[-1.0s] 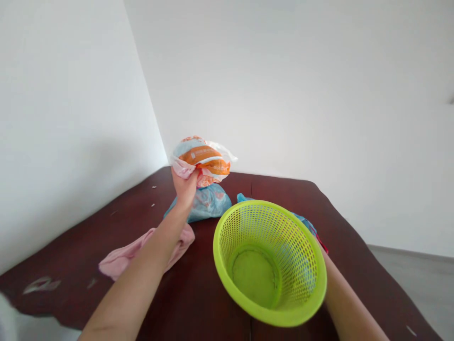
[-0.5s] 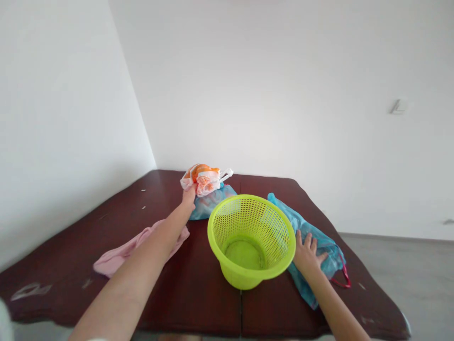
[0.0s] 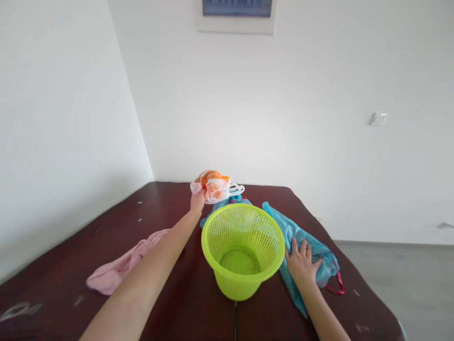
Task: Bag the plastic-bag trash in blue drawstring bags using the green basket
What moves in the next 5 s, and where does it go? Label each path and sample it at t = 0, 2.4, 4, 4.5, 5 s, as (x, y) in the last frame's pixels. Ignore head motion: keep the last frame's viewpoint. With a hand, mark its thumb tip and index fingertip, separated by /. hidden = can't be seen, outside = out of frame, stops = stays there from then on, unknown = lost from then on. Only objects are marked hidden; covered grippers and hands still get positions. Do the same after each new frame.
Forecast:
white, orange and pink plastic bag bundle: (214, 187) (197, 194) stops
left hand: (207, 187)/(205, 186) (210, 230)/(212, 231) unknown
right hand: (287, 247)/(294, 239) (284, 219)/(283, 219) unknown

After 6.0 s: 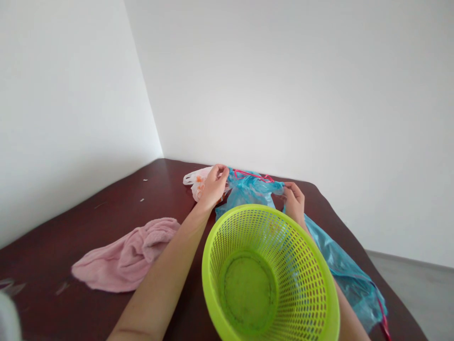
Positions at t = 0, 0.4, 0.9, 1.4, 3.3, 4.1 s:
blue drawstring bag (initially filled): (250, 192) (252, 192) (251, 193) (253, 191) (266, 190) (260, 192)
left hand: (230, 166)/(227, 172) (250, 188)/(244, 174) (235, 176)/(237, 178) (223, 164)/(224, 168) (242, 177)/(233, 163) (252, 177)/(249, 175)
right hand: (282, 185)/(280, 187) (263, 191)/(267, 195) (282, 189)/(280, 192) (292, 187)/(290, 193) (307, 177)/(304, 186) (275, 199)/(272, 194)

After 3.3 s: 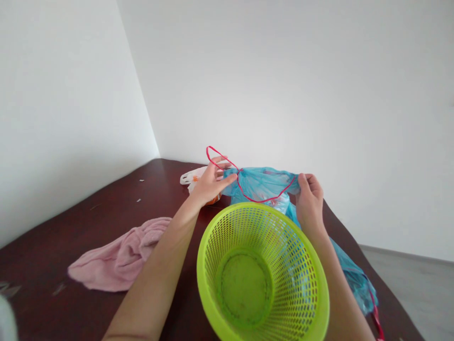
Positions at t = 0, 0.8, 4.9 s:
blue drawstring bag (initially filled): (261, 188) (255, 190) (243, 187)
left hand: (237, 175)/(228, 161) (247, 175)/(243, 173) unknown
right hand: (301, 174)/(298, 184) (270, 196)/(267, 191) (238, 173)/(241, 173)

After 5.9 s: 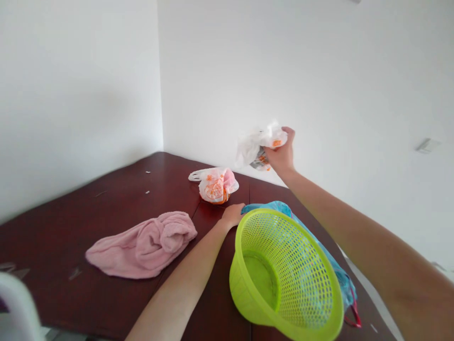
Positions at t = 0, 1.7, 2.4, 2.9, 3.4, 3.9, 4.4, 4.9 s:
blue drawstring bag (initially filled): hidden (259, 211) (267, 208) (286, 210) (310, 233) (304, 217) (372, 199) (363, 204)
crumpled white, orange and grey plastic bag: (260, 148) (207, 186) (227, 184) stops
right hand: (264, 146)/(280, 130) (213, 192)/(215, 171) unknown

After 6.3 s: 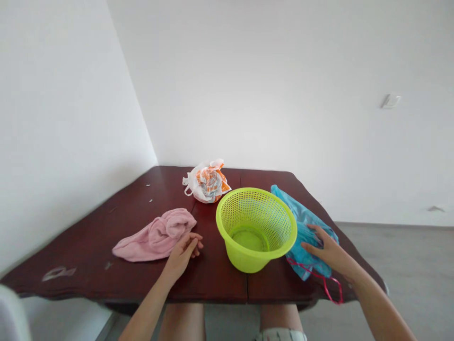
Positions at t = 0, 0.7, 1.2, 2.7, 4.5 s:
blue drawstring bag (initially filled): (303, 235) (298, 254) stops
blue drawstring bag (empty): (311, 230) (312, 227) (309, 223) (280, 190) (264, 212)
left hand: (201, 238)/(200, 241) (201, 239)/(201, 242) (201, 239)/(200, 242) (239, 204)/(235, 187) (230, 176)/(224, 173)

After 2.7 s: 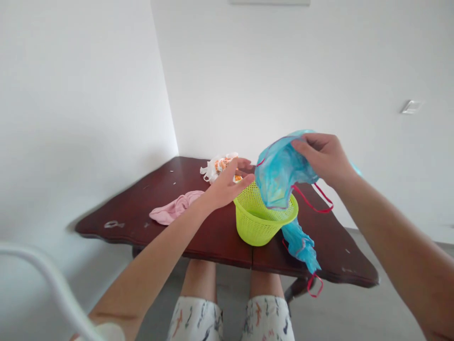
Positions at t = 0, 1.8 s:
blue drawstring bag (empty): (285, 169) (271, 190)
left hand: (255, 177)/(251, 167) (247, 160)/(242, 159)
right hand: (286, 141)/(302, 156) (304, 175)/(309, 169)

